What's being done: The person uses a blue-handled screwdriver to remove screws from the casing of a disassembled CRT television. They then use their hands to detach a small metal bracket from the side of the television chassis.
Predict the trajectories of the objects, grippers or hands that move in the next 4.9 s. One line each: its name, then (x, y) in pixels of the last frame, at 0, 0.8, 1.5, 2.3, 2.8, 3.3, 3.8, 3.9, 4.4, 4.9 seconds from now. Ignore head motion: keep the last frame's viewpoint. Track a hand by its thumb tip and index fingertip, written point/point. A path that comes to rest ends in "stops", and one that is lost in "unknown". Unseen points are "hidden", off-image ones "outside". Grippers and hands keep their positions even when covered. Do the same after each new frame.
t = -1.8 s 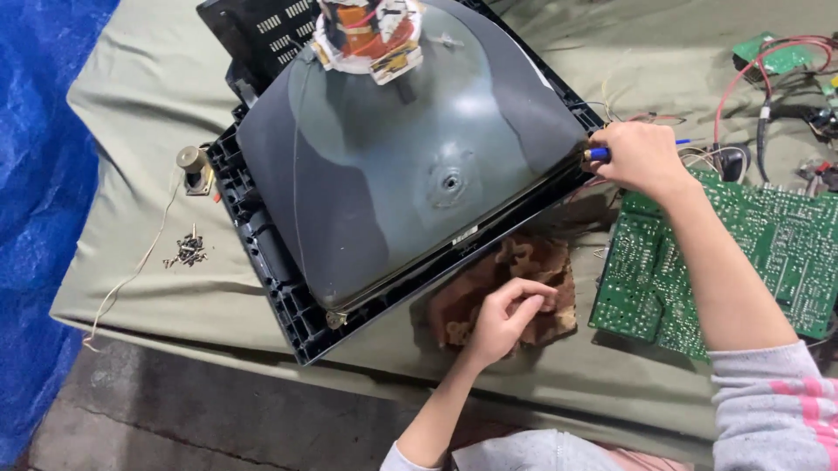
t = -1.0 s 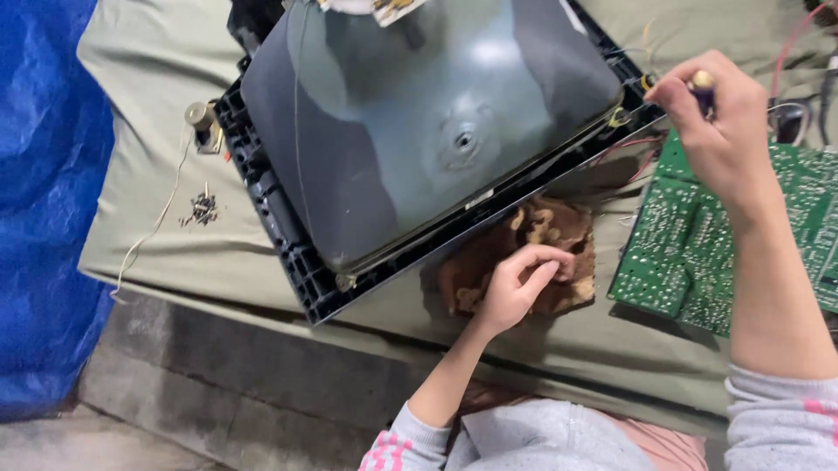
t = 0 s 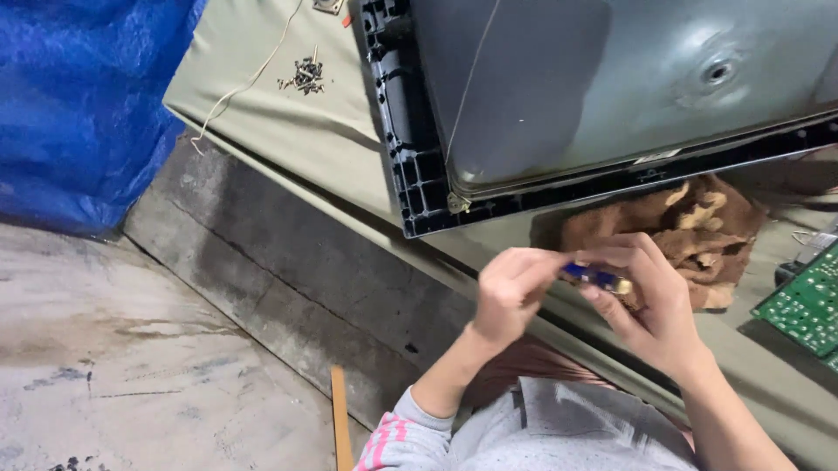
blue-handled screwdriver: (588, 275) (410, 194) (431, 188) (402, 183) (405, 184) (405, 178) (416, 196) (420, 196) (432, 191) (432, 197)
left hand: (547, 268)/(567, 260) (435, 198)/(431, 184) (448, 196)/(446, 185) (425, 204)/(421, 208) (423, 204)/(424, 210) (433, 201)/(425, 220) (440, 202)/(440, 216) (429, 205)/(423, 238) (443, 193)/(439, 209) (454, 204)/(452, 194)
right hand: (585, 290)/(586, 255) (543, 274)/(527, 256) (541, 279)/(528, 257) (379, 188)/(403, 169) (382, 172)/(408, 183) (399, 184)/(397, 176) (405, 192)/(395, 202) (392, 224)/(387, 193) (413, 200)/(417, 184) (448, 195)/(403, 201)

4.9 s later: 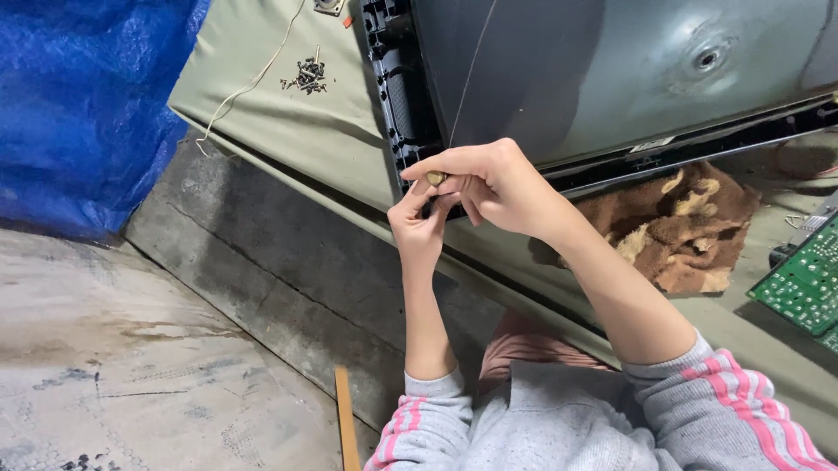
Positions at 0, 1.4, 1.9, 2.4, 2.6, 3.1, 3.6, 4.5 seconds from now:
left hand: (459, 189)/(457, 179) (454, 188)/(450, 202) (438, 205)/(446, 207) (460, 180)/(452, 193) (458, 184)/(445, 190) (454, 191)/(448, 199) (440, 206)/(441, 223) (449, 195)/(446, 194)
right hand: (455, 176)/(413, 181) (428, 181)/(426, 163) (422, 193)/(414, 174) (438, 175)/(423, 171) (439, 174)/(422, 183) (428, 180)/(419, 166) (405, 217)/(407, 192) (415, 199)/(408, 182)

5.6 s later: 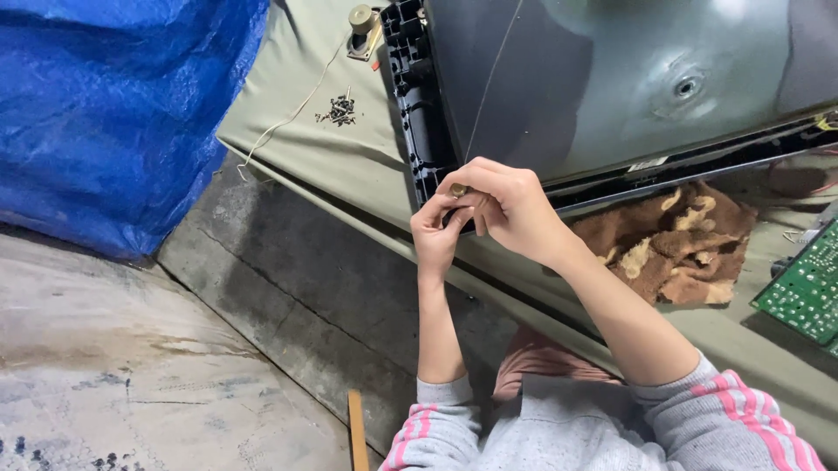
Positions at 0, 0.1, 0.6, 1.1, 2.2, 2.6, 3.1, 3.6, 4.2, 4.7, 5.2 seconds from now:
blue-handled screwdriver: (460, 191) (459, 192) (456, 188) (457, 190) (471, 190) (480, 195) (519, 190) (546, 218) (585, 244) (571, 242) (569, 240)
left hand: (477, 205)/(469, 202) (473, 203)/(474, 201) (475, 202)/(469, 210) (463, 208)/(468, 214) (481, 201)/(471, 205) (487, 207)/(470, 201) (481, 210)/(469, 195) (487, 204)/(465, 203) (487, 206)/(469, 209) (497, 212)/(465, 206) (487, 207)/(463, 224)
right hand: (467, 185)/(442, 193) (465, 189)/(439, 195) (449, 193)/(442, 175) (443, 208)/(434, 171) (462, 191)/(449, 174) (500, 180)/(459, 173) (534, 183)/(506, 169) (551, 244)/(540, 223) (527, 263)/(521, 267) (512, 262)/(517, 266) (512, 264)/(512, 262)

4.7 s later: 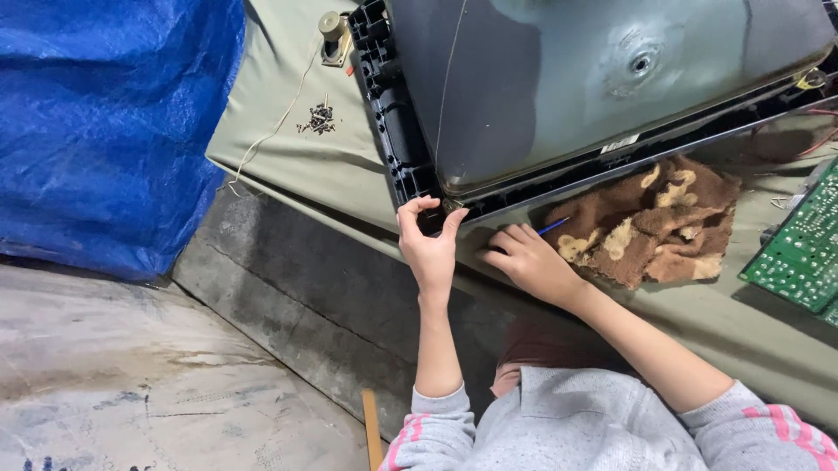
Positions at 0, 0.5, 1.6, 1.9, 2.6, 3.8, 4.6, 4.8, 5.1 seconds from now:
left hand: (464, 209)/(432, 206) (454, 205)/(432, 224) (453, 200)/(441, 232) (455, 204)/(433, 201) (456, 204)/(432, 201) (455, 203)/(430, 195) (455, 204)/(440, 195) (458, 201)/(436, 208) (458, 201)/(443, 202)

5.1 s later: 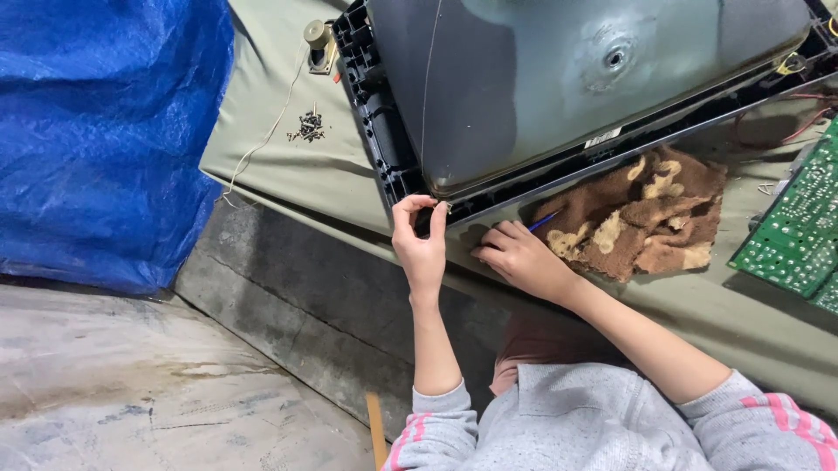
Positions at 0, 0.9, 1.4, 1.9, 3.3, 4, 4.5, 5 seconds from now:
small metal screw: (443, 204) (443, 204) (441, 203) (444, 203) (443, 204) (362, 197) hidden hidden
left hand: (442, 201)/(428, 203) (437, 208)/(440, 202) (442, 201)/(433, 206) (439, 206)/(438, 202) (445, 205)/(440, 200) (352, 194)/(354, 189) (282, 133)/(298, 126) (434, 211)/(427, 204)

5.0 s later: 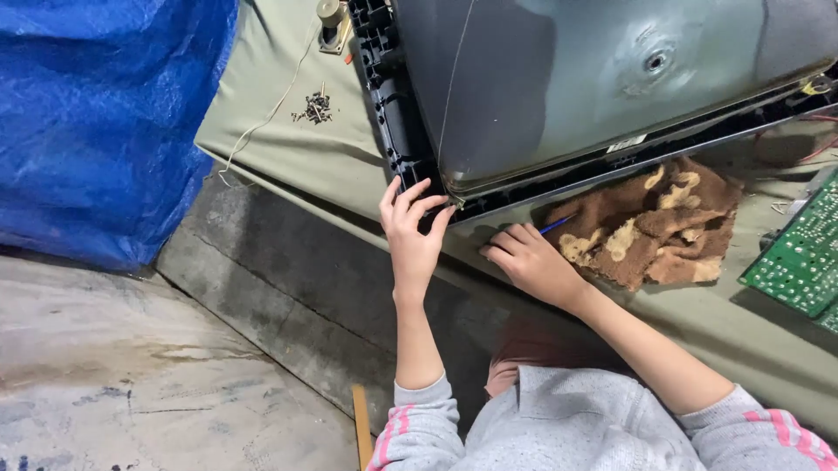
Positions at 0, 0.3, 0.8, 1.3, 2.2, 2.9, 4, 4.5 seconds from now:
blue-handled screwdriver: (545, 229) (549, 228) (562, 217) (514, 211) (488, 225) (497, 235) (497, 239) (566, 253)
left hand: (452, 206)/(445, 199) (460, 210)/(445, 201) (440, 192)/(437, 185) (409, 190)/(400, 170) (406, 193)/(410, 174) (407, 194)/(412, 175) (409, 192)/(412, 175) (440, 192)/(449, 175)
right hand: (485, 255)/(491, 257) (488, 254)/(495, 258) (522, 257)/(514, 246) (526, 223)/(525, 210) (505, 241)/(498, 239) (499, 248)/(505, 245) (501, 254)/(507, 260) (583, 270)/(581, 267)

